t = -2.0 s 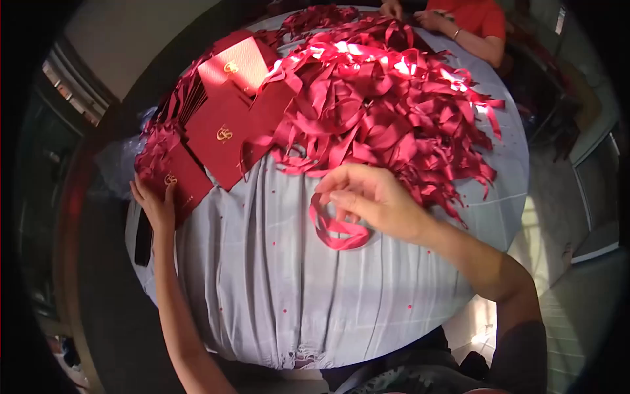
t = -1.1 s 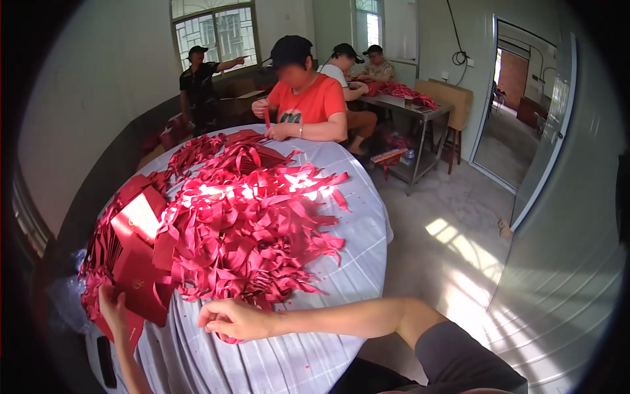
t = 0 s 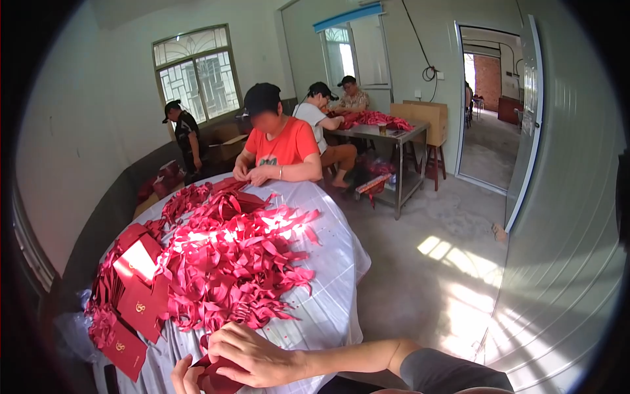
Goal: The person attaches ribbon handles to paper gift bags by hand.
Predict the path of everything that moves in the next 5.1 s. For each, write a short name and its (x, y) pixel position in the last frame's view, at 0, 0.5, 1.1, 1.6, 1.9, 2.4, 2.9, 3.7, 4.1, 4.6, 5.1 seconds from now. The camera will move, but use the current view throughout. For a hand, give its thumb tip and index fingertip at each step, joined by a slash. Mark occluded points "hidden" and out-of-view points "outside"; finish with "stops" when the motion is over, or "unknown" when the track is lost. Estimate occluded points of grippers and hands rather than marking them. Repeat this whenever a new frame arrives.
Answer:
red paper gift bag with gold logo: (219, 377) (216, 377) (215, 375) (202, 361) (243, 359) (226, 343) (212, 323) (228, 338) (245, 342) (210, 371) (228, 358)
left hand: (206, 378)/(198, 365) (208, 380)/(197, 374) (206, 384)/(198, 373) (194, 367)/(187, 357) (180, 361)/(173, 340) (158, 345)/(140, 327) (164, 350)/(142, 344) (250, 378)/(236, 373) (242, 367)/(228, 357) (204, 378)/(197, 366) (208, 371)/(193, 361)
right hand: (222, 369)/(217, 357) (218, 365)/(220, 356) (225, 370)/(227, 359) (184, 358)/(173, 344) (146, 368)/(131, 372) (160, 349)/(135, 342) (165, 353)/(138, 343) (250, 350)/(230, 338) (263, 341)/(247, 328) (230, 337)/(219, 322) (188, 343)/(179, 325)

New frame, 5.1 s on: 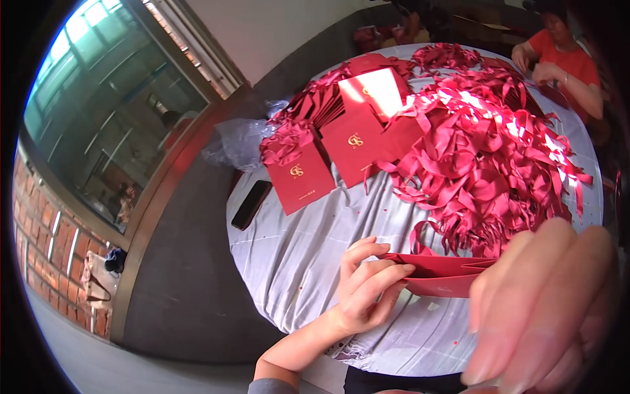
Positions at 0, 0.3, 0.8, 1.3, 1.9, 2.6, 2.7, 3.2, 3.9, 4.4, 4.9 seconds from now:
red paper gift bag with gold logo: (438, 276) (410, 236) (363, 208) (356, 204) (359, 198) (423, 243) (422, 245) (402, 262) (376, 234) (416, 232) (418, 248)
red ribbon handle: (423, 241) (423, 241) (423, 241) (423, 241) (428, 230) hidden hidden (496, 342) (516, 362) (457, 350) (361, 314)
left hand: (403, 276)/(404, 262) (361, 250)/(366, 237) (322, 226)/(323, 213) (318, 221)/(315, 208) (317, 219)/(315, 206) (368, 250)/(377, 235) (367, 251)/(376, 235) (374, 246)/(383, 230) (369, 251)/(369, 237) (369, 248)/(369, 231) (376, 257)/(381, 238)
right hand: (484, 308)/(507, 278) (554, 269)/(569, 185) (460, 189)/(478, 179) (463, 163)/(466, 157) (441, 188)/(427, 185) unknown

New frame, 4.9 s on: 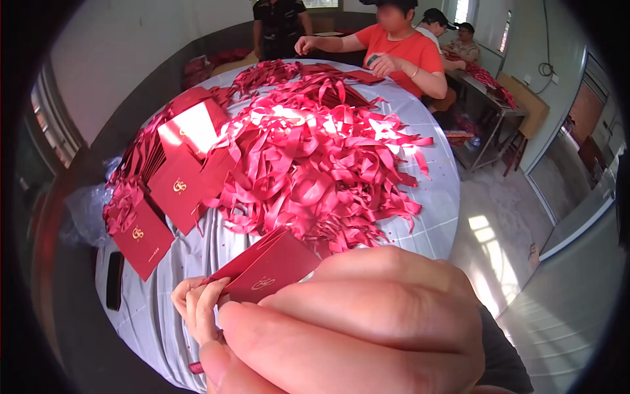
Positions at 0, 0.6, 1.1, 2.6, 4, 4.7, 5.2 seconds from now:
red paper gift bag with gold logo: (264, 273) (267, 268) (266, 268) (284, 275) (294, 307) (300, 305) (335, 307)
red ribbon handle: (197, 367) (214, 360) (197, 348) (521, 169) (369, 348) (410, 336) (423, 346)
left hand: (231, 295)/(223, 278) (230, 290)/(227, 276) (238, 296)/(231, 276) (237, 291)/(238, 280) (252, 292)/(261, 278) (267, 305)/(266, 285) (283, 333)/(293, 317)
right hand: outside/(300, 381) outside/(188, 364) outside/(206, 360) (529, 114)/(527, 112) (285, 293)/(287, 289) (286, 303)/(290, 298) (300, 322)/(309, 313)

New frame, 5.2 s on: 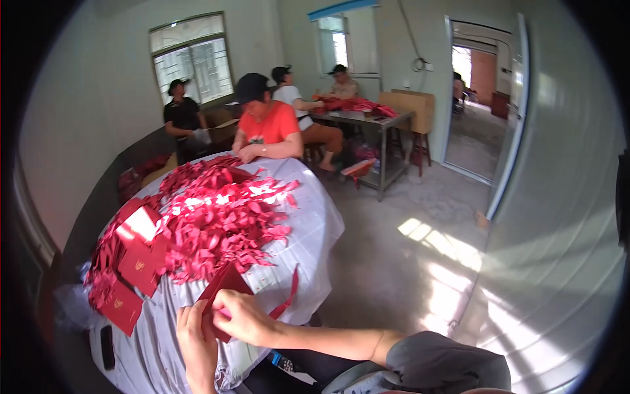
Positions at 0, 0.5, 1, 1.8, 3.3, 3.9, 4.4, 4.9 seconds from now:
red paper gift bag with gold logo: (225, 295) (226, 294) (214, 299) (226, 289) (219, 287) (216, 284) (210, 278) (216, 277)
red ribbon handle: (285, 300) (278, 310) (278, 311) (287, 301) (265, 293) (259, 293) (243, 319) (243, 316)
left hand: (202, 319)/(202, 304) (207, 323)/(202, 304) (216, 322)/(207, 303) (204, 307)/(205, 296) (199, 298)/(199, 291) (200, 298)/(201, 289) (211, 295)/(206, 280) (221, 297)/(212, 285)
right hand: (213, 314)/(216, 306) (206, 312)/(210, 307) (213, 306)/(222, 304) (213, 308)/(217, 300) (217, 297)/(216, 289) (212, 294)/(213, 288) (221, 289)/(223, 285) (223, 279)/(216, 263)

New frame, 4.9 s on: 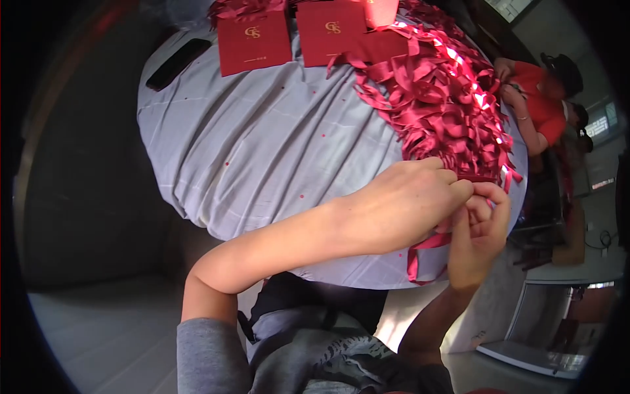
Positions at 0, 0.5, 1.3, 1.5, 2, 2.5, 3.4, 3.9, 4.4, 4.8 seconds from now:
red paper gift bag with gold logo: (463, 197) (464, 217) (472, 198) (472, 204) (466, 200) (469, 207) (476, 210) (441, 178) (471, 177) (456, 199)
red ribbon handle: (418, 251) (432, 256) (433, 255) (437, 254) (436, 247) (436, 249) (461, 150) (437, 219) (437, 235) (485, 219)
left hand: (439, 217)/(454, 200) (449, 211)/(451, 199) (453, 203)/(458, 192) (451, 202)/(456, 193) (438, 200)/(455, 189) (449, 206)/(457, 191) (443, 217)/(452, 205) (425, 167)/(437, 156) (441, 175)/(455, 171) (433, 187)/(446, 182)
right hand: (459, 201)/(478, 184) (479, 195)/(479, 196) (463, 187)/(460, 179) (463, 186)/(463, 178) (460, 181)/(460, 173) (459, 187)/(457, 182) (464, 90)/(457, 96) (458, 172)/(475, 158) (443, 205)/(456, 182) (499, 257)/(513, 224)

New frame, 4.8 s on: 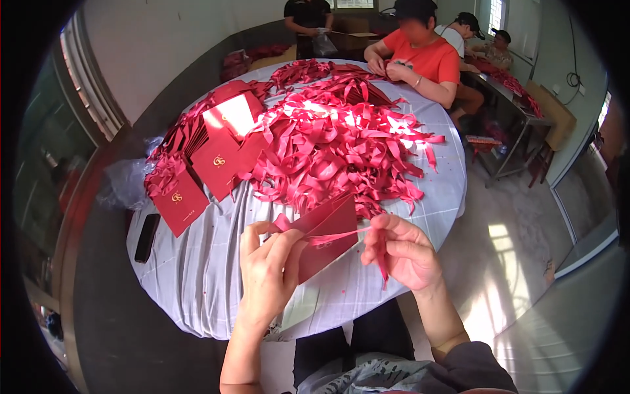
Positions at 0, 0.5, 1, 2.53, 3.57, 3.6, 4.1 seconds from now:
red paper gift bag with gold logo: (323, 236) (324, 241) (325, 241) (335, 249) (329, 238) (332, 236) (334, 236)
red ribbon handle: (345, 235) (355, 230) (360, 244) (361, 259) (350, 264) (352, 264) (349, 271)
left hand: (299, 242)/(300, 235) (294, 244)/(294, 238) (289, 246)/(295, 238) (319, 234)/(323, 227) (318, 216)/(318, 205) (321, 217)/(321, 205) (340, 238)/(342, 224)
right hand: (393, 246)/(376, 216) (432, 224)/(409, 202) (436, 218)/(418, 231) (357, 230)/(350, 219) (341, 221)/(349, 219) (343, 221)/(351, 219) (347, 231)/(358, 231)

